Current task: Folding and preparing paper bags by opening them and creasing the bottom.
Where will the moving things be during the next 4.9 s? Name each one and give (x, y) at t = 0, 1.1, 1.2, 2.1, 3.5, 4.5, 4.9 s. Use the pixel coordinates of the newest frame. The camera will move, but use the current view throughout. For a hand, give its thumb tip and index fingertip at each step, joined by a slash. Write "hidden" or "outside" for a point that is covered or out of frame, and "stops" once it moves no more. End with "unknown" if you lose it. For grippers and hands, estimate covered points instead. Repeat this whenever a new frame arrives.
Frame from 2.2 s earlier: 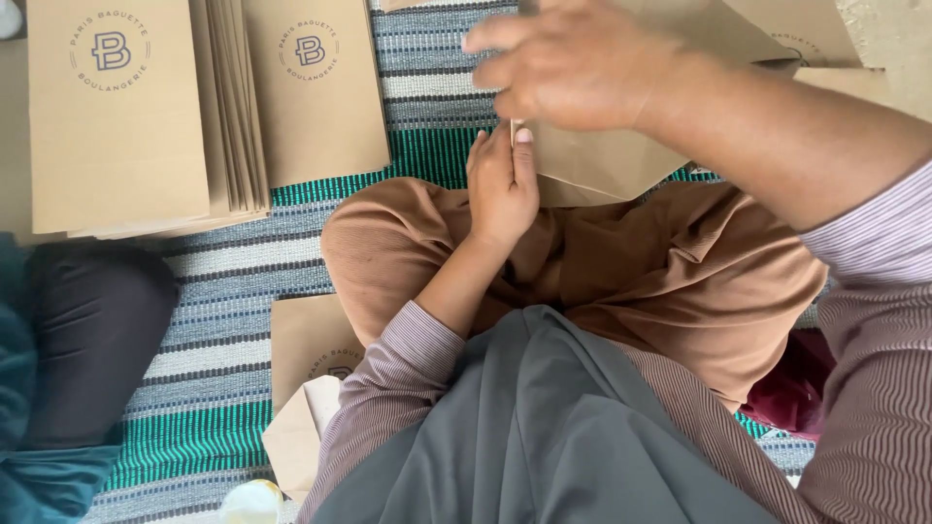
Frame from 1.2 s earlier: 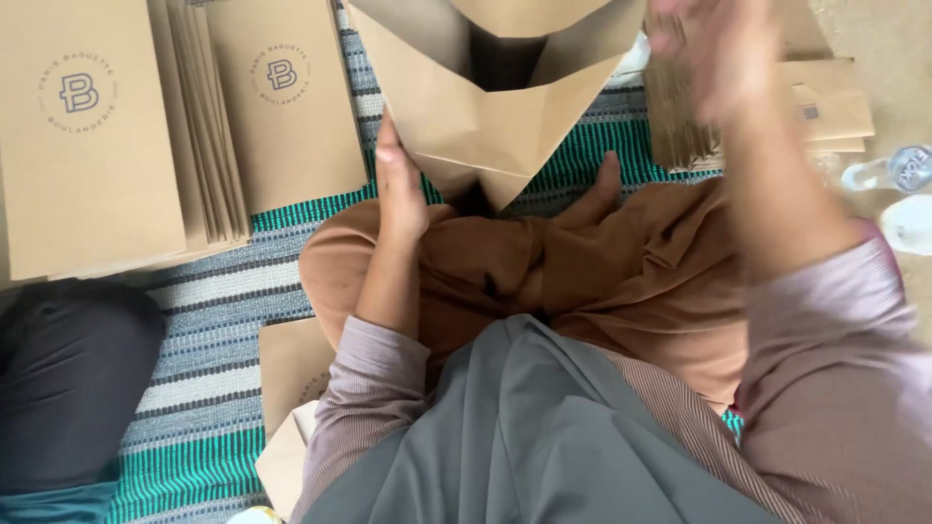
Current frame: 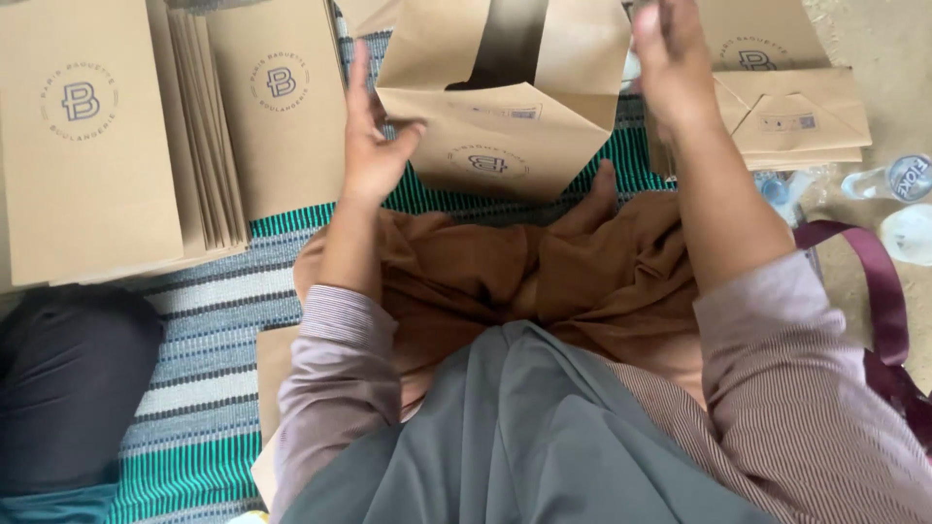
brown paper bag with logo: (502, 87) (499, 100) (500, 100) (499, 113) (504, 104) (505, 112) (504, 119)
left hand: (418, 128)/(357, 51) (450, 167)/(438, 103) (448, 169)/(438, 108) (439, 169)/(456, 120) (448, 164)/(461, 118) (448, 168)/(462, 124) (447, 173)/(463, 135)
right hand: (633, 20)/(640, 5) (564, 137)/(567, 91) (564, 142)/(565, 91) (563, 147)/(554, 104) (564, 128)/(561, 81) (569, 149)/(553, 113) (558, 132)/(568, 131)

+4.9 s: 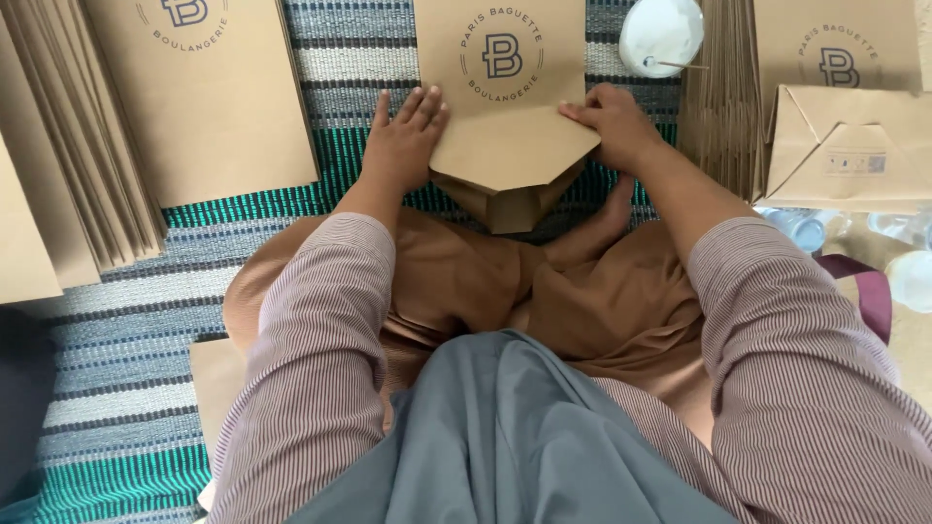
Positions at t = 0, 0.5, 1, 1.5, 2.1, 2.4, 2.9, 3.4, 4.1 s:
left hand: (425, 153)/(448, 103) (432, 157)/(467, 118) (429, 170)/(443, 152) (429, 167)/(443, 151) (427, 166)/(443, 152) (434, 168)/(447, 143) (443, 171)/(448, 140) (438, 123)/(426, 91) (444, 118)/(421, 75)
right hand: (571, 113)/(583, 114) (588, 165)/(553, 129) (587, 161)/(558, 128) (595, 158)/(573, 131) (596, 158)/(584, 140) (593, 156)/(579, 129) (576, 157)/(564, 130) (578, 113)/(591, 105) (574, 104)/(584, 108)

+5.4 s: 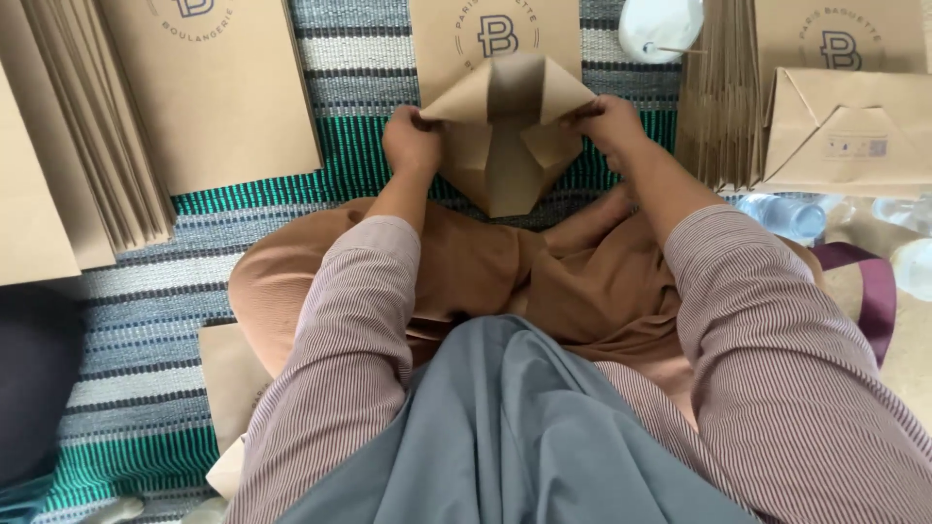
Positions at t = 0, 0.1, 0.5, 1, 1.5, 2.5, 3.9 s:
left hand: (430, 122)/(426, 125) (435, 116)/(429, 121) (450, 105)/(424, 106) (440, 112)/(432, 102) (429, 124)/(426, 130) (429, 115)/(419, 121) (410, 88)/(416, 96)
right hand: (568, 128)/(567, 116) (567, 120)/(566, 111) (554, 118)/(556, 107) (574, 104)/(568, 99) (569, 113)/(596, 121) (559, 102)/(577, 101) (569, 77)/(569, 84)

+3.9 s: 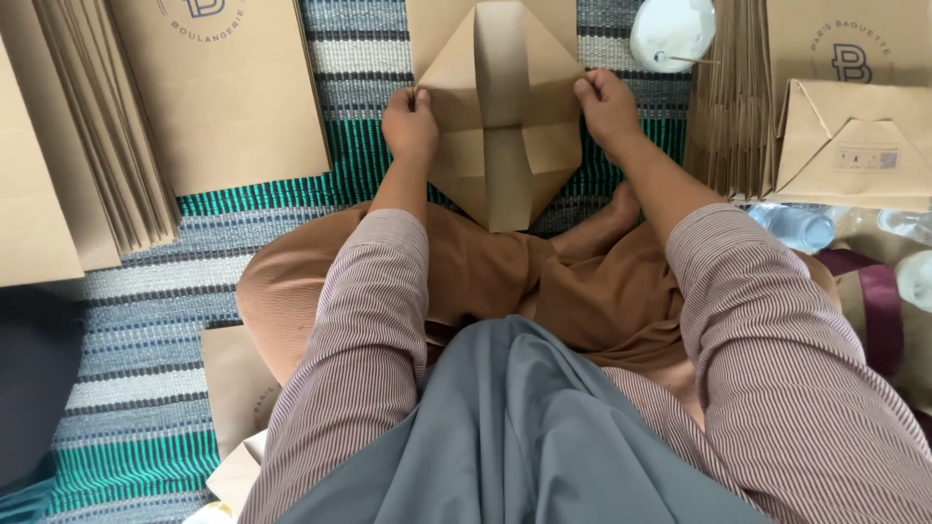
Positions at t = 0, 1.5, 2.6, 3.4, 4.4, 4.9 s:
brown paper bag with logo: (497, 84) (495, 89) (493, 87) (477, 72) (474, 75) (502, 83)
left hand: (419, 92)/(424, 100) (410, 134)/(401, 99) (490, 114)/(488, 73) (503, 115)/(503, 86) (506, 116)/(506, 89) (503, 110)/(510, 81)
right hand: (579, 84)/(578, 90) (550, 98)/(575, 106) (573, 100)/(572, 94) (560, 85)/(576, 113) (550, 87)/(558, 69) (552, 87)/(564, 57)

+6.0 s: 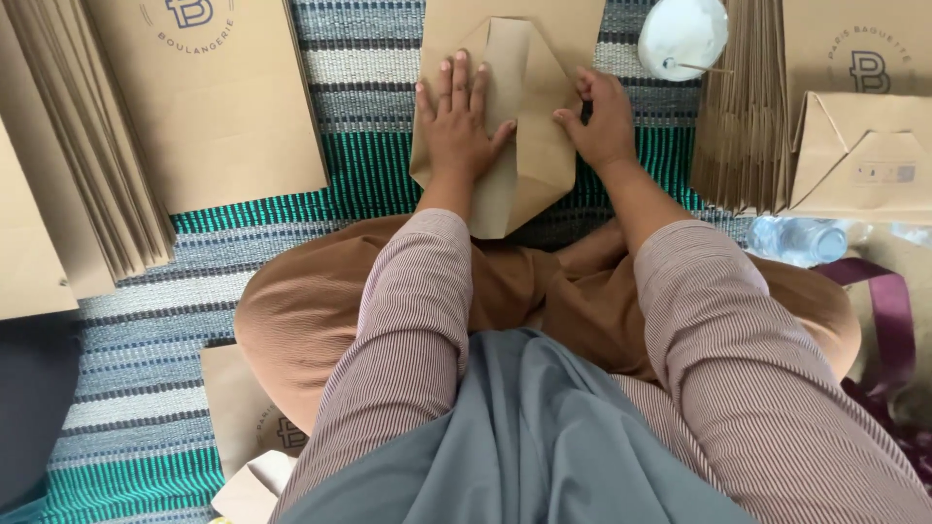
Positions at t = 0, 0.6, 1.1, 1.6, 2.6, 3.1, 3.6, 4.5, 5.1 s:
brown paper bag with logo: (505, 90) (502, 94) (508, 93) (508, 71) (500, 68) (503, 69) (500, 69) (500, 64) (500, 60)
left hand: (514, 119)/(484, 63) (510, 118)/(505, 76) (494, 113)/(481, 64) (486, 88)/(481, 46) (493, 70)/(485, 24) (503, 100)/(488, 53) (507, 109)/(486, 53) (514, 113)/(491, 53) (497, 84)/(482, 41)
right hand: (557, 108)/(579, 66) (521, 124)/(525, 88) (522, 129)/(526, 87) (525, 73)/(529, 39) (506, 77)/(514, 19) (502, 85)/(508, 54) (505, 112)/(504, 59) (520, 96)/(524, 51) (518, 50)/(527, 19)

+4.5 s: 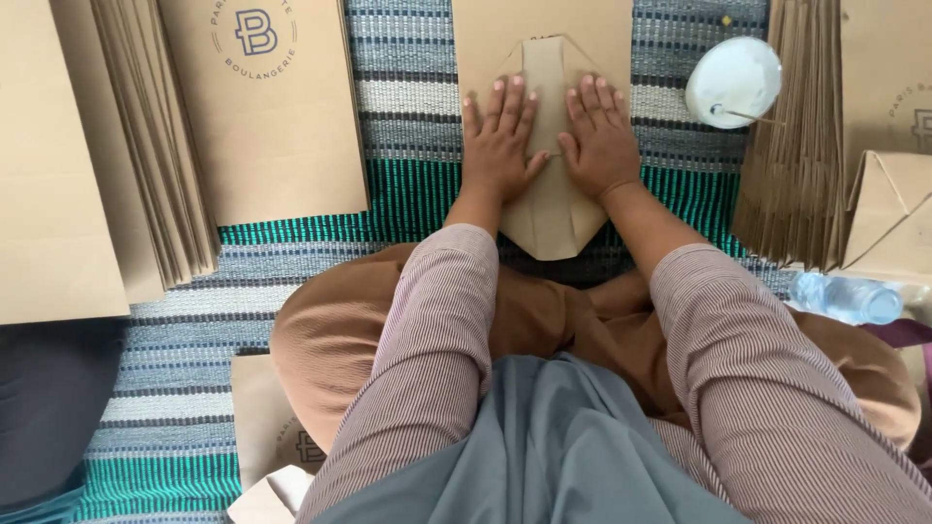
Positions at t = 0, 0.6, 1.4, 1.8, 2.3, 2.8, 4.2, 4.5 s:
left hand: (554, 150)/(536, 91) (539, 120)/(527, 79) (538, 116)/(529, 83) (535, 139)/(526, 94) (535, 140)/(527, 95) (523, 142)/(520, 102) (479, 132)/(490, 97) (477, 133)/(490, 93)
right hand: (561, 133)/(569, 90) (562, 90)/(574, 60) (548, 127)/(571, 79) (583, 91)/(599, 49) (555, 152)/(579, 105) (526, 183)/(542, 129) (499, 208)/(494, 180) (486, 208)/(469, 186)

